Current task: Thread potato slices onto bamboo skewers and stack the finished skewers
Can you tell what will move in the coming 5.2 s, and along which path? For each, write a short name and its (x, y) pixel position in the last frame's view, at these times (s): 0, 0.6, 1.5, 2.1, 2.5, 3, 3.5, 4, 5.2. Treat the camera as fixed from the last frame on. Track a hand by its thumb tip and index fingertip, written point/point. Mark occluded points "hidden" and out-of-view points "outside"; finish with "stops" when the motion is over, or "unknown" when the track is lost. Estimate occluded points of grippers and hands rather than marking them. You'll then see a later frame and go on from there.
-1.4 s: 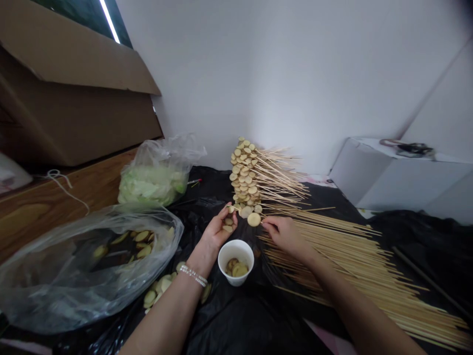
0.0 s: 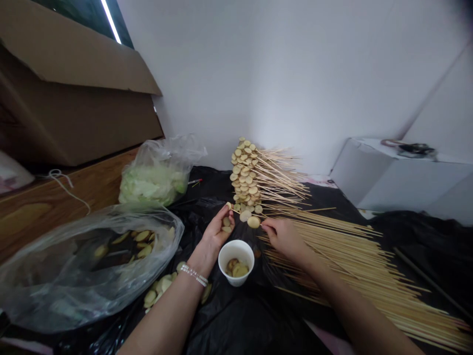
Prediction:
left hand: (228, 208)/(228, 206) (230, 209)/(230, 207) (233, 210)/(233, 208) (235, 209)/(232, 208) (235, 209)/(234, 209) (236, 208)/(235, 211) (236, 206)/(236, 209) (248, 213)/(246, 216) (244, 217)/(239, 216)

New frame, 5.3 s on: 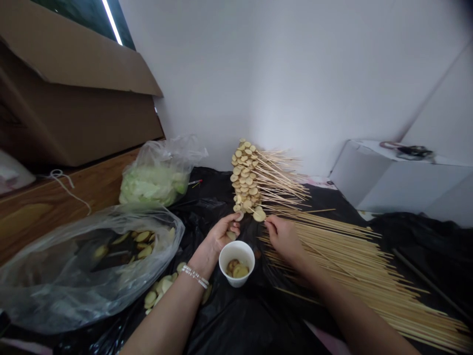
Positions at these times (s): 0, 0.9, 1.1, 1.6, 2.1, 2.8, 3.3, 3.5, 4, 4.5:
bamboo skewer with potato slices: (265, 220) (263, 223) (263, 223) (261, 226) (263, 223) (256, 224) stops
left hand: (243, 217)/(238, 216) (229, 209)/(227, 207) (228, 206)/(228, 207) (233, 205)/(233, 210) (236, 204)/(235, 209) (255, 221)/(252, 227) (253, 219)/(251, 225) (253, 219)/(250, 224) (252, 218)/(248, 225) (245, 211)/(243, 212)
right hand: (267, 223)/(263, 227) (266, 225)/(263, 230) (266, 224)/(263, 229) (263, 226)/(260, 231) (263, 224)/(262, 228) (257, 229)/(252, 233) (258, 228)/(250, 232) (257, 229)/(248, 230) (258, 232)/(247, 228) (260, 229)/(248, 223)

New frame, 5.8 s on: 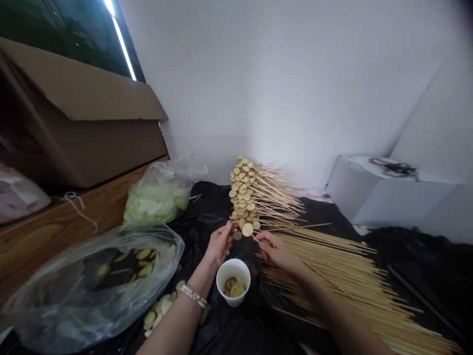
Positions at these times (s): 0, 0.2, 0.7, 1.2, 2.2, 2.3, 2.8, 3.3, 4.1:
bamboo skewer with potato slices: (254, 238) (259, 231) (267, 170) (261, 171) hidden hidden hidden hidden hidden
right hand: (257, 244)/(254, 242) (260, 239)/(259, 236) (270, 173)/(266, 174) (264, 172)/(259, 172) unknown

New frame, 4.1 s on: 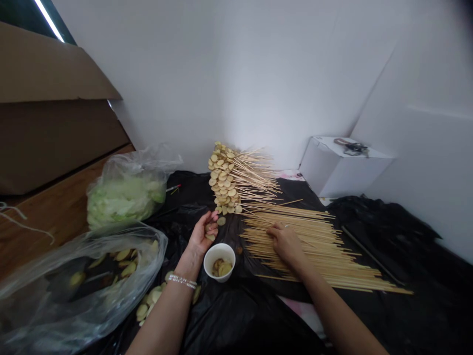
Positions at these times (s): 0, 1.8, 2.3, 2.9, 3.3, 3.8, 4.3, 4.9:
bamboo skewer: hidden (260, 219) (242, 225) (239, 232) (243, 229) (243, 229) (246, 225) (242, 227)
round potato slice: hidden hidden (210, 225) (210, 220) (217, 223) (216, 228) (208, 215) (219, 216)
left hand: (210, 213)/(217, 212) (211, 214)/(216, 212) (202, 216)/(211, 208) (209, 217)/(210, 203) (216, 224)/(220, 210) (219, 224)/(220, 211) (206, 215)/(207, 208) (216, 218)/(217, 214)
right hand: (276, 235)/(267, 235) (267, 227)/(263, 227) (244, 228)/(244, 229) (244, 238)/(237, 233) (246, 233)/(241, 229) (245, 233)/(241, 232) (248, 228)/(245, 227) (248, 232)/(240, 226)

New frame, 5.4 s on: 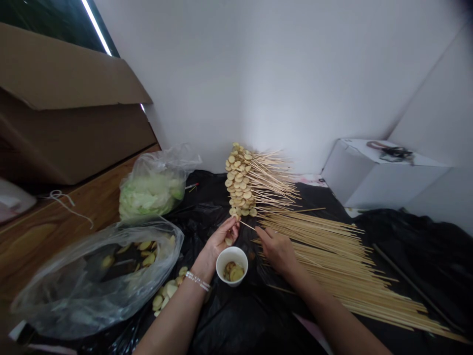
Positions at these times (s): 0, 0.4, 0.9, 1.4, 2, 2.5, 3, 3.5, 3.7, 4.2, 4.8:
left hand: (236, 220)/(235, 218) (238, 221)/(236, 217) (239, 221)/(236, 218) (243, 221)/(240, 220) (243, 223)/(242, 222) (243, 222)/(242, 221) (242, 222)/(240, 220) (243, 223)/(241, 222) (237, 219)/(236, 218) (243, 222)/(242, 221) (247, 226)/(245, 225)
right hand: (264, 237)/(255, 229) (263, 238)/(255, 230) (264, 239)/(257, 232) (262, 241)/(257, 241) (260, 236)/(256, 241) (256, 233)/(253, 240) (256, 237)/(254, 246) (253, 236)/(251, 243) (256, 236)/(253, 244) (253, 235)/(251, 244) (251, 233)/(249, 242)

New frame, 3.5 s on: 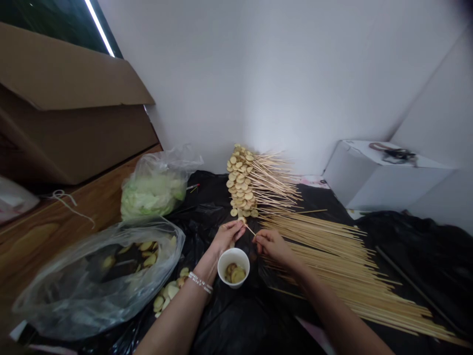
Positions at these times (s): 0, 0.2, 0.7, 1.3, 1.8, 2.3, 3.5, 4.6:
white paper cup: (234, 268) (234, 268) (234, 268) (234, 268) (234, 268) (234, 268) (238, 240) (251, 227)
bamboo skewer: (256, 236) (255, 235) (254, 235) (253, 234) (251, 234) (250, 235) (260, 229) (269, 222)
round potato slice: (242, 221) (235, 217) (242, 221) (244, 223) (242, 222) (240, 224) (253, 216) (265, 209)
left hand: (245, 224)/(243, 223) (239, 220)/(238, 219) (245, 223)/(244, 222) (249, 227)/(247, 227) (218, 212)/(233, 208) (208, 206)/(224, 202) (242, 247)/(239, 217) (231, 213)/(248, 213)
right hand: (255, 237)/(253, 244) (258, 237)/(255, 245) (255, 236)/(253, 246) (253, 234)/(250, 243) (248, 237)/(247, 243) (247, 241)/(248, 245) (257, 230)/(256, 236) (259, 228)/(263, 221)

